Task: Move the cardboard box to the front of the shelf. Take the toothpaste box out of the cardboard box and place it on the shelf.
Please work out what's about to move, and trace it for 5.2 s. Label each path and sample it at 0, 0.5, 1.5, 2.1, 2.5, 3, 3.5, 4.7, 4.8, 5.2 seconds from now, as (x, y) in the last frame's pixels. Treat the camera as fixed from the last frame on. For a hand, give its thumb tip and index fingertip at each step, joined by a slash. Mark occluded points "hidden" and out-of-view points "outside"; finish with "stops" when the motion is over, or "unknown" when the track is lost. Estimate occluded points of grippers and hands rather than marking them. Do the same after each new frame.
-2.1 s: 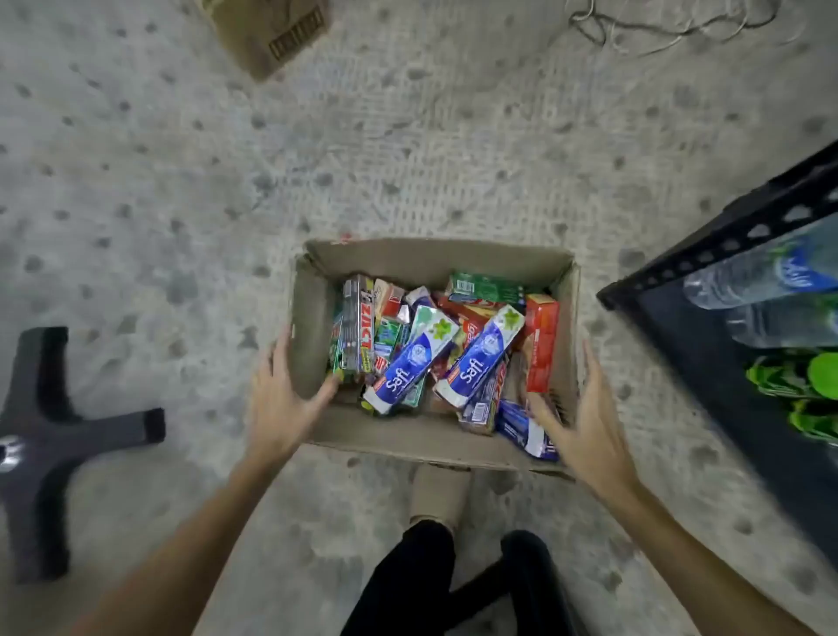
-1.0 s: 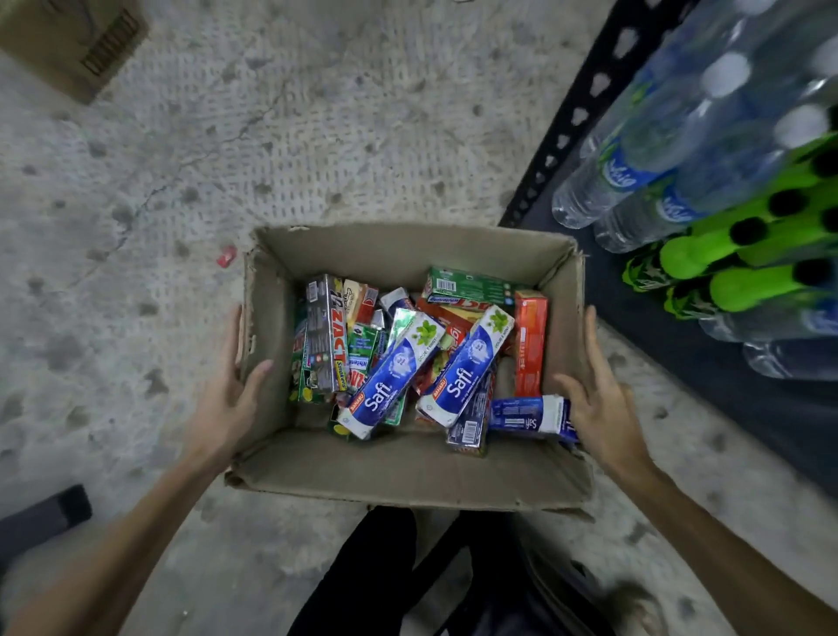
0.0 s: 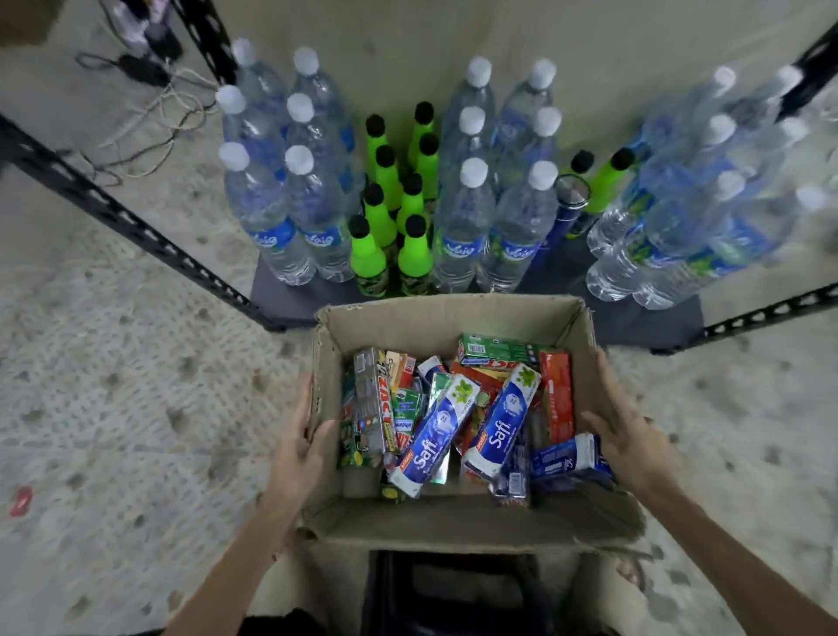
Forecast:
open cardboard box: (461, 420) (524, 471) (513, 546) (533, 515) stops
blue Safi toothpaste box: (435, 435) (435, 435) (435, 435) (435, 435) (431, 408) (405, 387) (396, 382) (410, 212) (425, 159) outside
blue Safi toothpaste box: (503, 421) (503, 421) (503, 421) (503, 421) (497, 412) (475, 408) (474, 406) (609, 264) (661, 222) outside
left hand: (333, 417)/(312, 376) (365, 412)/(337, 382) (369, 416)/(333, 381) (442, 437)/(422, 396) (452, 470)/(431, 413) (414, 441)/(404, 399) (403, 429)/(391, 391) (400, 324)/(341, 191) (397, 283)/(341, 99) unknown
right hand: (587, 420)/(598, 357) (580, 420)/(611, 377) (590, 419)/(609, 384) (524, 436)/(540, 387) (511, 471)/(487, 417) (471, 448)/(474, 399) (486, 436)/(493, 386) (707, 353)/(741, 266) outside unknown

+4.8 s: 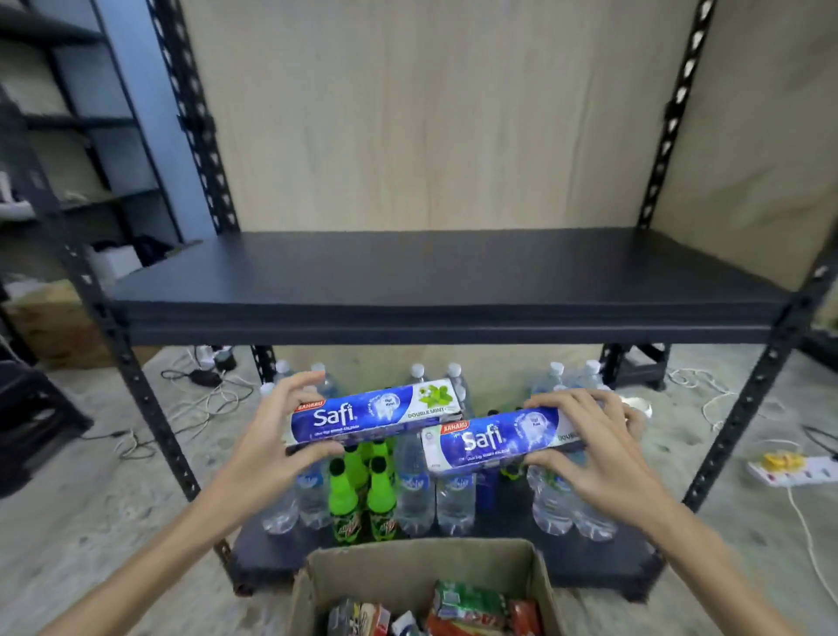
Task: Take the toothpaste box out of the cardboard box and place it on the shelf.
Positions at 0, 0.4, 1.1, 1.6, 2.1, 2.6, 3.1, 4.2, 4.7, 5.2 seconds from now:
blue Safi toothpaste box: (375, 412) (395, 267) (446, 232) (444, 227) stops
blue Safi toothpaste box: (504, 437) (575, 279) (550, 232) stops
green Zact toothpaste box: (469, 605) (469, 605) (469, 605) (469, 605) (469, 605) (469, 605) (469, 605) (465, 596) (466, 607) (482, 592)
left hand: (339, 448)/(324, 381) (364, 281)/(351, 244) (428, 233)/(427, 210) (431, 230)/(400, 204) (436, 238)/(403, 200) (440, 348)/(438, 318) outside/(384, 611) outside outside (386, 617)/(390, 603)
right hand: (526, 455)/(530, 410) (596, 289)/(610, 254) (561, 227)/(567, 212) (556, 224)/(594, 186) (552, 227)/(589, 186) (517, 336)/(535, 299) (456, 627)/(470, 590) (456, 621)/(458, 573) outside/(450, 602) (470, 619)/(471, 569)

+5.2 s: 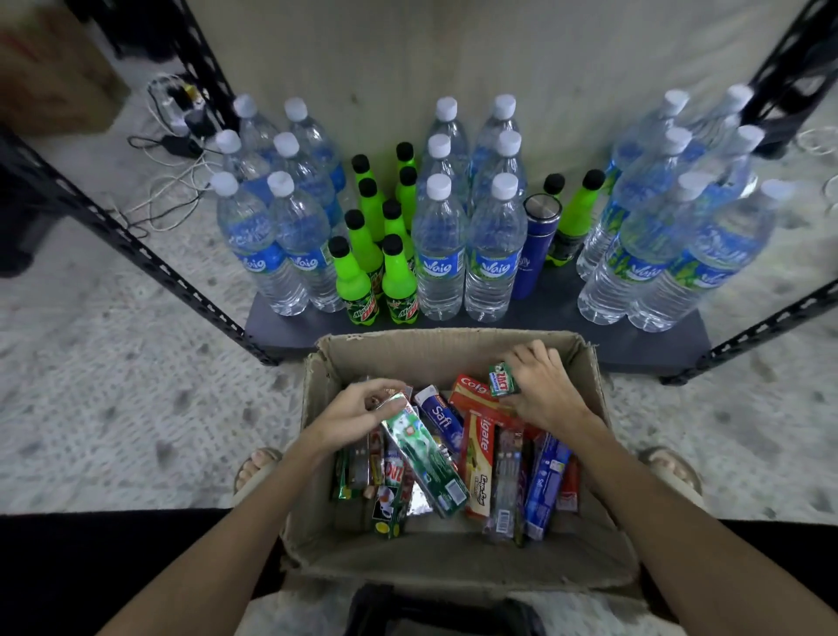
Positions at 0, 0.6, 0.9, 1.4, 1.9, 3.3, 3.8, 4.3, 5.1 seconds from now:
green Zact toothpaste box: (424, 454) (404, 363) (296, 86) hidden outside outside outside outside outside
green Zact toothpaste box: (513, 380) (559, 306) outside hidden outside outside outside outside outside
left hand: (406, 402)/(411, 389) (336, 310)/(349, 308) outside/(179, 15) outside outside outside outside outside outside
right hand: (497, 403)/(502, 359) (534, 310)/(567, 238) outside unknown

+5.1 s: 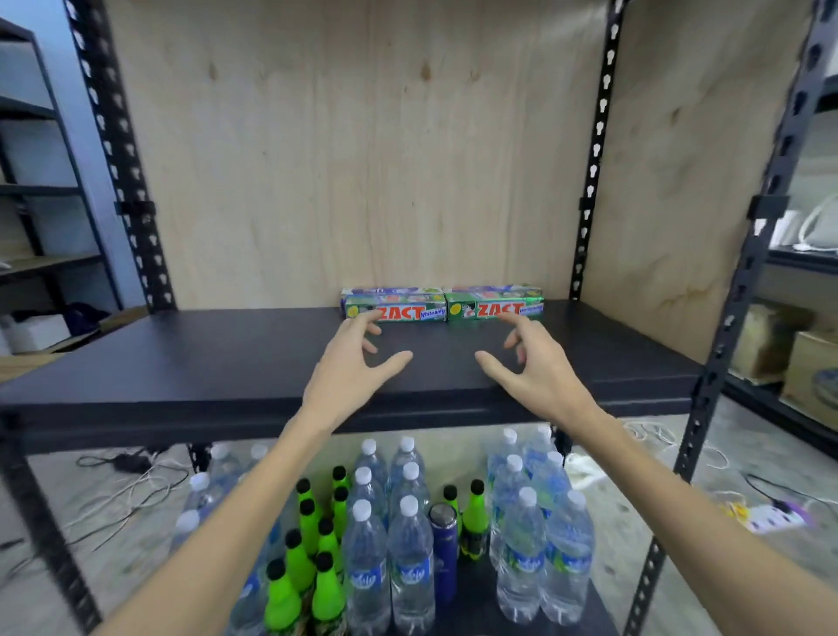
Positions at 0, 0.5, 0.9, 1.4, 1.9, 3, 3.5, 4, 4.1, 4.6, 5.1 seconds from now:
red Colgate toothpaste box: hidden hidden outside outside outside outside (336, 438) (333, 334) (337, 330) (351, 345) (363, 333)
red Colgate toothpaste box: hidden outside outside outside outside (406, 593) (444, 404) (467, 332) (472, 332) (502, 334) (502, 333)
left hand: (409, 354)/(382, 314) (357, 625)/(334, 593) outside outside outside outside/(336, 576) (276, 430)/(270, 390) (277, 321)/(266, 300) (280, 327)/(273, 304) (309, 358)/(308, 325) (316, 325)/(317, 325)
right hand: (482, 354)/(500, 314) (415, 613)/(442, 560) outside outside outside (403, 622)/(408, 560) (454, 422)/(449, 363) (461, 325)/(453, 288) (463, 323)/(454, 289) (470, 328)/(455, 302) (472, 331)/(473, 299)

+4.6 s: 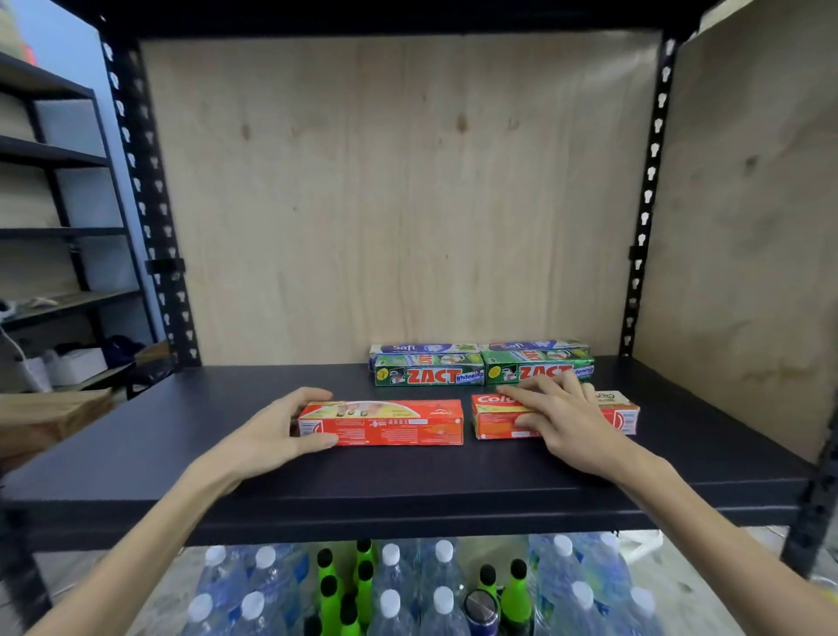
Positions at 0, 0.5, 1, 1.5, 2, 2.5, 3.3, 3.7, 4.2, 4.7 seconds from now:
red Colgate toothpaste box: (381, 422) (395, 409) (397, 407) (395, 399) (415, 391) (424, 382) stops
red Colgate toothpaste box: (554, 414) (554, 412) (552, 411) (559, 408) (552, 390) (548, 381) stops
left hand: (336, 441)/(335, 400) (344, 403)/(345, 400) (349, 380)/(348, 394) (345, 369)/(352, 389) (399, 393)/(361, 368) (409, 379)/(369, 361) (419, 412)/(382, 358) (436, 549)/(402, 484) outside outside
right hand: (516, 407)/(498, 375) (519, 411)/(518, 370) (521, 414)/(528, 376) (528, 406)/(537, 372) (519, 391)/(542, 350) (519, 377)/(539, 343) (510, 407)/(535, 354) (476, 553)/(506, 479) outside outside

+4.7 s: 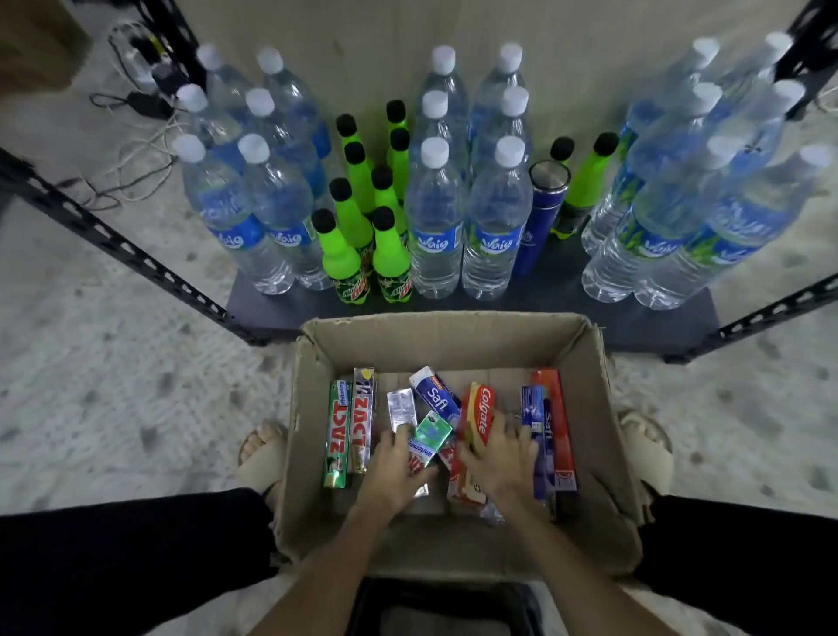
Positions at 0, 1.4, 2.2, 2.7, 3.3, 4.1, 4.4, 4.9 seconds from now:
green Zact toothpaste box: (419, 449) (420, 141) hidden outside outside outside outside outside
red Colgate toothpaste box: (474, 439) (817, 193) hidden hidden outside outside outside outside
left hand: (435, 471)/(415, 430) (433, 219)/(362, 67) unknown
right hand: (455, 439)/(492, 414) (673, 262)/(785, 53) unknown

